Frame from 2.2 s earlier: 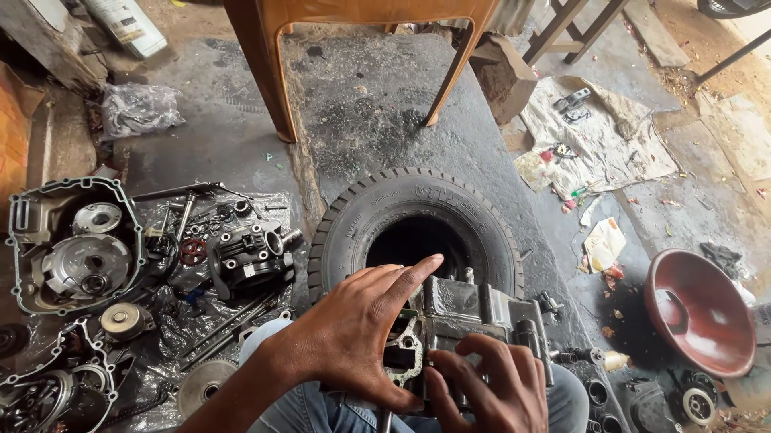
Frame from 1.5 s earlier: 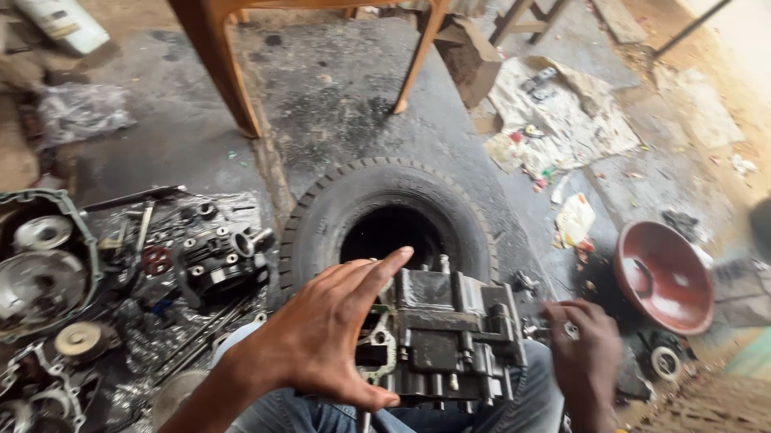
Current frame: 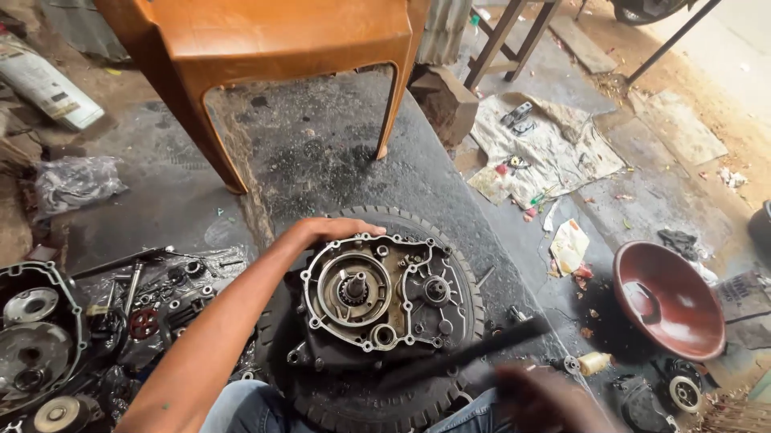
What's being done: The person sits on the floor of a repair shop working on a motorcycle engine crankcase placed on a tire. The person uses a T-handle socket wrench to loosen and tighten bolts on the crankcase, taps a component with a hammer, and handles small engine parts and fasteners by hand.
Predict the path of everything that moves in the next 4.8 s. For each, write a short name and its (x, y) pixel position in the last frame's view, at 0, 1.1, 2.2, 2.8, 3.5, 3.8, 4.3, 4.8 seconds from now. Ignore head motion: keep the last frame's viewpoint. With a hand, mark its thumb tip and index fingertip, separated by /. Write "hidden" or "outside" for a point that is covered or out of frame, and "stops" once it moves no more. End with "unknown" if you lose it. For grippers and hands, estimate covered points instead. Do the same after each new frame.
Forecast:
black T-handle socket wrench: hidden (428, 86) (430, 103) (423, 96) (424, 103) (421, 106) (412, 135) (419, 112)
left hand: (383, 231)/(379, 247) (392, 218)/(388, 220) (387, 217)/(387, 192) outside (468, 73)/(456, 58) outside/(496, 1) (497, 10)/(498, 19) outside/(469, 20)

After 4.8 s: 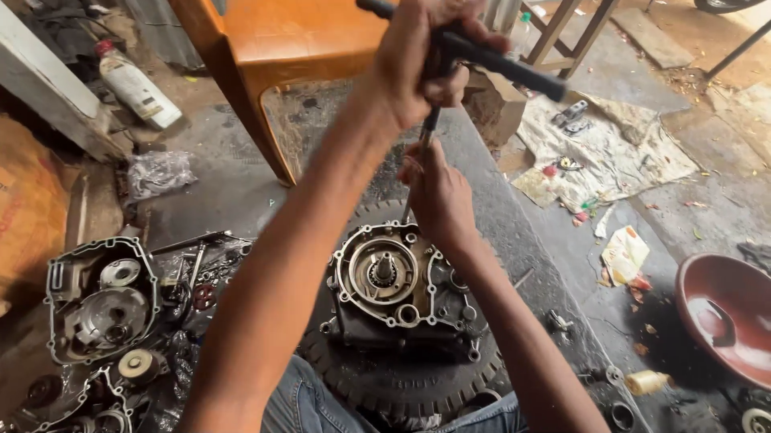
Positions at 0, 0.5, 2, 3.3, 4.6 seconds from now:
black T-handle socket wrench: (431, 120) (439, 121) (462, 341) (456, 352) (432, 331)
left hand: outside/(470, 37) (432, 167)/(409, 99) (466, 369)/(457, 334) (558, 251)/(544, 216) (519, 305)/(478, 314)
right hand: (411, 161)/(413, 146) (433, 75)/(428, 60) (460, 360)/(455, 308) (419, 347)/(433, 343) (406, 343)/(408, 327)

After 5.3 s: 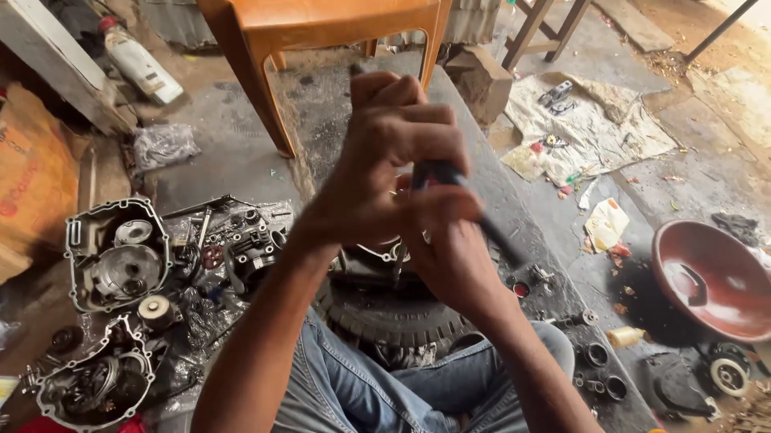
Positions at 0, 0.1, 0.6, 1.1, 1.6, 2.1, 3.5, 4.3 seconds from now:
black T-handle socket wrench: (417, 204) (411, 207) (417, 201) (369, 191) (369, 184) (357, 185) (328, 174) (315, 187)
left hand: (489, 229)/(444, 183) (468, 195)/(441, 184) (358, 277)/(368, 248) (359, 271)/(365, 256) (355, 267)/(357, 250) (360, 234)/(355, 209) (348, 121)/(355, 112) (388, 161)/(323, 159)
right hand: (411, 229)/(413, 199) (410, 219)/(412, 187) (425, 199)/(413, 171) (350, 198)/(337, 184) (350, 199)/(321, 179) (348, 190)/(362, 150) (331, 204)/(338, 191) (329, 233)/(328, 203)

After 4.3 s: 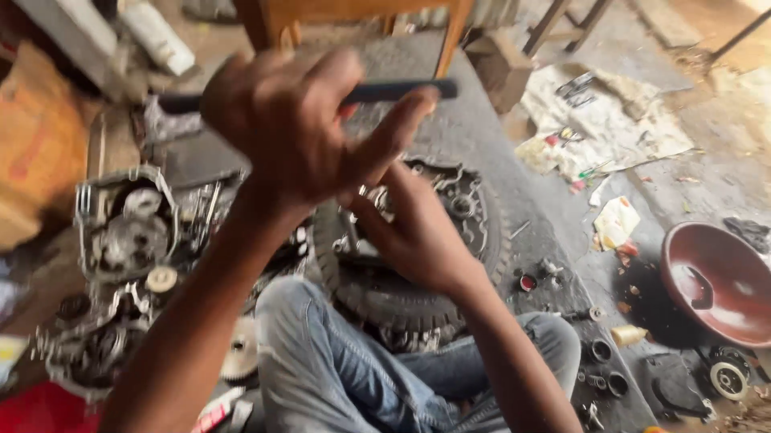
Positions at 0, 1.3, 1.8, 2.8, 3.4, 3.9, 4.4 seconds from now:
black T-handle socket wrench: (343, 150) (547, 185) (538, 201) (542, 176) (546, 195) (520, 184) (546, 174)
left hand: (430, 123)/(355, 119) (527, 236)/(523, 206) (521, 236)/(528, 217) (524, 224)/(519, 215) (514, 225)/(530, 132) (591, 126)/(589, 122) (716, 177)/(630, 133)
right hand: (353, 202)/(353, 171) (535, 181)/(551, 149) (532, 192)/(543, 168) (529, 186)/(533, 165) (518, 185)/(530, 172) (499, 181)/(519, 175) (511, 210)/(520, 182)

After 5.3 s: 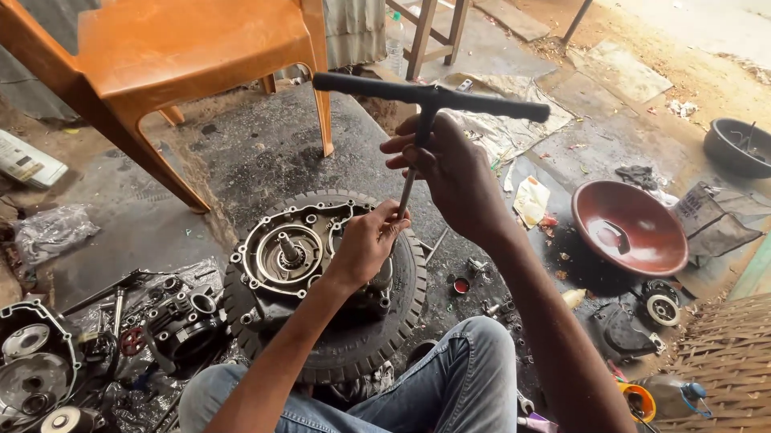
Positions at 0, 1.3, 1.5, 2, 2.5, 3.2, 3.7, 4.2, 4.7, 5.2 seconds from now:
black T-handle socket wrench: (417, 150) (412, 167) (414, 166) (417, 159) (405, 155) (387, 167) (385, 106) (380, 111) (381, 112) (371, 122)
left hand: (409, 222)/(407, 215) (416, 208)/(415, 196) (416, 208)/(414, 192) (420, 198)/(395, 147) (408, 72)/(424, 91) (399, 85)/(417, 100) (380, 176)/(385, 171) (388, 156)/(383, 148) (376, 149)/(380, 134) (374, 153)/(375, 150)
right hand: (412, 144)/(405, 128) (394, 158)/(405, 133) (391, 163)/(406, 138) (391, 159)/(407, 147) (400, 181)/(397, 162) (383, 161)/(376, 148) (376, 94)/(369, 81) (355, 103)/(369, 89) (354, 110)/(368, 100) (350, 113)/(358, 97)

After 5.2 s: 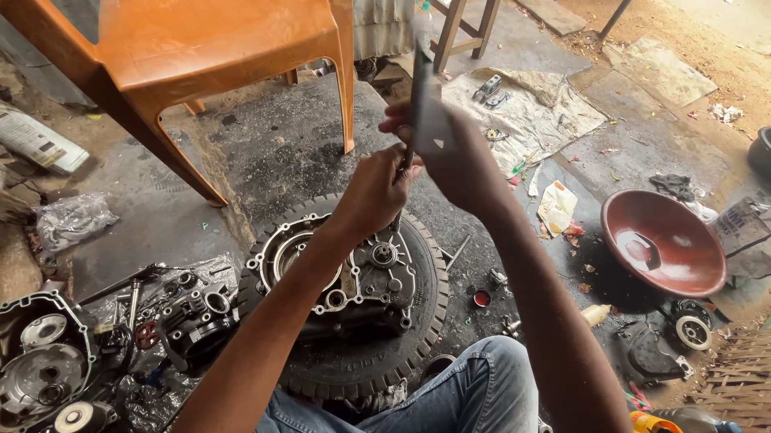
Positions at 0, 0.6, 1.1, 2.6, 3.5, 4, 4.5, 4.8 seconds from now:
black T-handle socket wrench: (412, 138) (420, 132) (416, 139) (425, 94) (405, 80) (354, 90) (356, 101) (365, 109)
left hand: (411, 169)/(412, 165) (434, 46)/(447, 30) (463, 89)/(447, 72) (397, 78)/(413, 70) (356, 191)/(359, 198) (368, 123)/(366, 119) stops
right hand: (394, 131)/(402, 112) (404, 151)/(400, 138) (399, 153)/(396, 160) (413, 108)/(408, 99) (377, 79)/(360, 60) (338, 97)/(343, 86) (346, 86)/(345, 77) (352, 91)/(356, 79)

